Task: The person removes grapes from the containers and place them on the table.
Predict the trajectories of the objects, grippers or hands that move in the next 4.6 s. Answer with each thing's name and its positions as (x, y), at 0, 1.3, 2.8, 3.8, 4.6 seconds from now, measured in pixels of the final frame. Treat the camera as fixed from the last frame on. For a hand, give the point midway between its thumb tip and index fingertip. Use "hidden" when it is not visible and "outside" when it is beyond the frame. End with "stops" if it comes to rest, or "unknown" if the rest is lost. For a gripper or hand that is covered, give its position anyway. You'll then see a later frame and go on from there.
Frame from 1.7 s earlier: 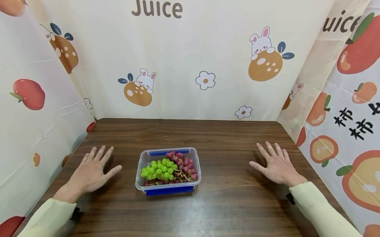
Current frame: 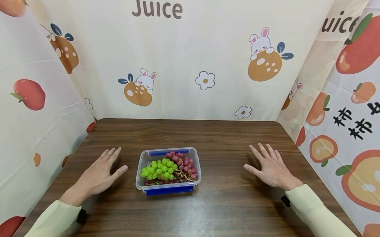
left hand: (121, 158) (130, 160) (140, 162) stops

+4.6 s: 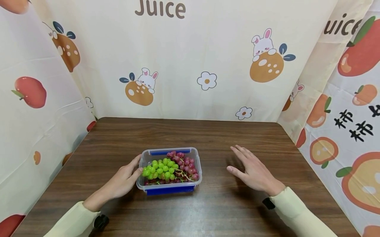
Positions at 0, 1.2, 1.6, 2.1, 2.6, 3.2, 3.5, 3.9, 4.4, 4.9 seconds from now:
right hand: (230, 158) (218, 158) (213, 158) (209, 159) (205, 158) (200, 157) (196, 157) (189, 160) (184, 162) (180, 162)

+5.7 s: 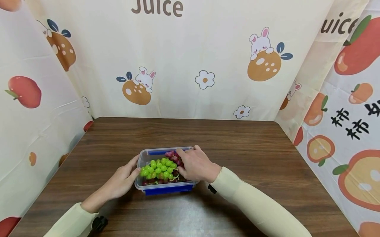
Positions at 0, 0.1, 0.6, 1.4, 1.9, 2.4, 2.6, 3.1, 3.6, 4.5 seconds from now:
bunch of red grapes: (180, 163) (180, 163) (180, 162) (186, 149) (195, 139) (199, 136) (201, 136) (204, 138) (204, 142) (205, 145)
right hand: (177, 161) (178, 162) (179, 161) (184, 148) (193, 137) (200, 134) (201, 133) (204, 135) (205, 138) (205, 141)

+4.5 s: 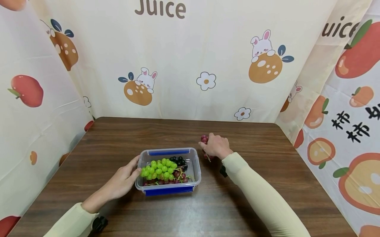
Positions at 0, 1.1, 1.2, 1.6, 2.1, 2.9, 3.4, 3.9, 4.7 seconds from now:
right hand: (205, 142) (205, 135) (205, 134) (204, 136) (199, 139) (190, 141) (184, 145) (174, 153) (164, 162)

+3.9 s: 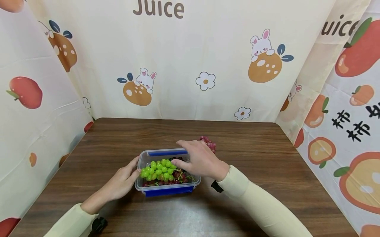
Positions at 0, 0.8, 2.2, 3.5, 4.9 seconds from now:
bunch of green grapes: (159, 170) (159, 170) (159, 170) (159, 168) (172, 153)
right hand: (173, 154) (163, 163) (156, 170) (159, 171) (173, 154)

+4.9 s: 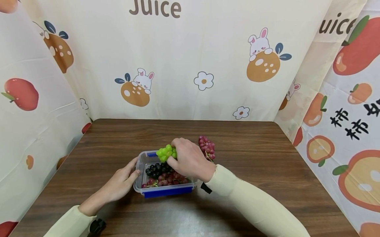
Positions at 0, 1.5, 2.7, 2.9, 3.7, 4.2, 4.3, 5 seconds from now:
bunch of green grapes: (170, 153) (195, 133) (213, 128) (216, 128) (224, 131) (223, 138) (223, 140) (224, 146)
right hand: (171, 155) (196, 132) (213, 126) (217, 126) (226, 129) (226, 137) (225, 140) (223, 145)

